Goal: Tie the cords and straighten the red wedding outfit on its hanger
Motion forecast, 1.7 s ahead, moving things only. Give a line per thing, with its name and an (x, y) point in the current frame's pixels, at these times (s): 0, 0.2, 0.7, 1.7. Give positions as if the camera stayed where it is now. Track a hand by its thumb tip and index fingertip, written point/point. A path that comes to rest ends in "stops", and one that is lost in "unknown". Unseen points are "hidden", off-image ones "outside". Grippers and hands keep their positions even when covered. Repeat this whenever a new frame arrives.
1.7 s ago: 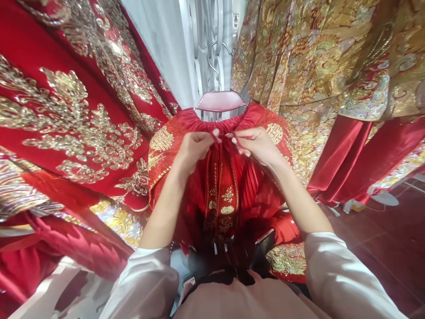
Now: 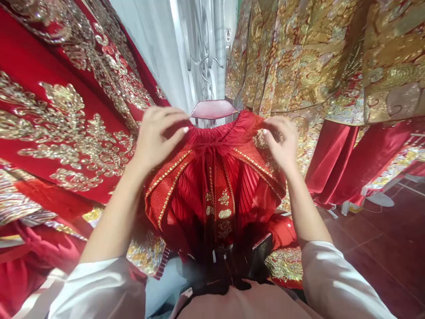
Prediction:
left hand: (188, 131)/(189, 126) (189, 125)/(185, 131) (175, 149)/(159, 138) (174, 126)/(179, 124)
right hand: (262, 132)/(262, 126) (269, 131)/(268, 122) (268, 144)/(276, 132) (274, 124)/(270, 132)

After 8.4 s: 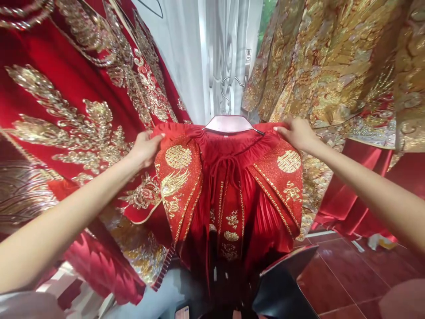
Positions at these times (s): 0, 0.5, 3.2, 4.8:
red jacket with gold phoenix embroidery: (186, 130) (203, 116) (234, 194) (231, 193)
left hand: (160, 136)/(161, 135) (131, 117)/(126, 124) unknown

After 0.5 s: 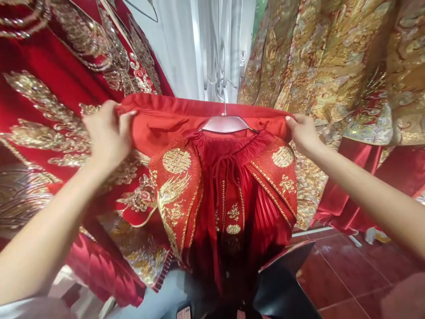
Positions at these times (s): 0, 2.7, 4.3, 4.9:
red jacket with gold phoenix embroidery: (199, 115) (232, 191) (228, 190) (226, 182)

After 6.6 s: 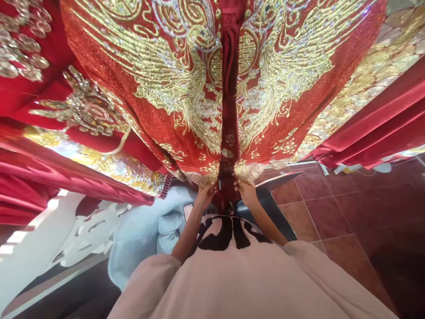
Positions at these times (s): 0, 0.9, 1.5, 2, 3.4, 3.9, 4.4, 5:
red jacket with gold phoenix embroidery: (228, 97) (227, 98) (226, 97) (228, 97) (223, 118) (221, 120) (219, 115) (218, 118)
left hand: (215, 184)/(211, 183) (234, 180)/(232, 177) (232, 178)/(227, 171) (231, 181)/(224, 173) (227, 177)/(226, 177) (224, 175)/(227, 179) (223, 172)/(221, 172) (221, 176)/(221, 175)
right hand: (237, 181)/(239, 180) (236, 186)/(239, 180) (234, 185)/(238, 178) (232, 184)/(234, 184) (223, 164)/(220, 167) (224, 176)/(225, 178) (218, 154)/(221, 156) outside/(268, 8)

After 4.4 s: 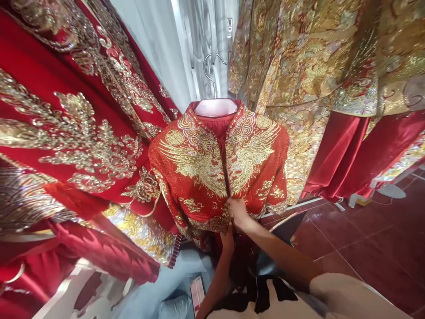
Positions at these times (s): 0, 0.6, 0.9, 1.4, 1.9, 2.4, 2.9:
red jacket with gold phoenix embroidery: (222, 173) (222, 177) (223, 174) (224, 174) (229, 167) (229, 171) (227, 172)
left hand: (233, 221)/(232, 221) (232, 225)/(232, 224) (229, 226)/(231, 229) (194, 200)/(193, 203) (185, 109)/(173, 123) (187, 118)/(176, 134) (184, 136)/(176, 123)
right hand: (226, 203)/(229, 205) (242, 130)/(238, 135) (265, 121)/(264, 132) (262, 114)/(261, 119) (251, 100)/(256, 116) (229, 147)/(231, 158) (232, 204)/(239, 213)

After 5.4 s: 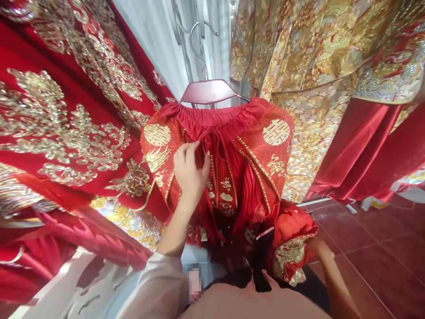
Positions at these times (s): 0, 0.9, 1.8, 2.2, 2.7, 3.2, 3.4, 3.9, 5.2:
red pleated skirt with gold embroidery and cords: (220, 173) (221, 179) (224, 186) (222, 195) (221, 193) (222, 189) (221, 190) (220, 194) (215, 190)
red jacket with gold phoenix embroidery: (291, 241) (293, 266) stops
left hand: (205, 155)/(198, 144) (209, 193)/(212, 194) (211, 169)/(214, 162) (207, 181)/(194, 189) (204, 182)/(191, 188) (212, 173)/(213, 176) (212, 175)/(213, 179) (210, 179)/(211, 184) (131, 117)/(126, 116)
right hand: (302, 235)/(303, 239) (279, 202)/(277, 195) (249, 151)/(235, 155) (232, 178)/(224, 178) (233, 176)/(246, 179) (216, 175)/(216, 181) (216, 178)/(216, 188) (214, 179)/(216, 188) (279, 107)/(288, 98)

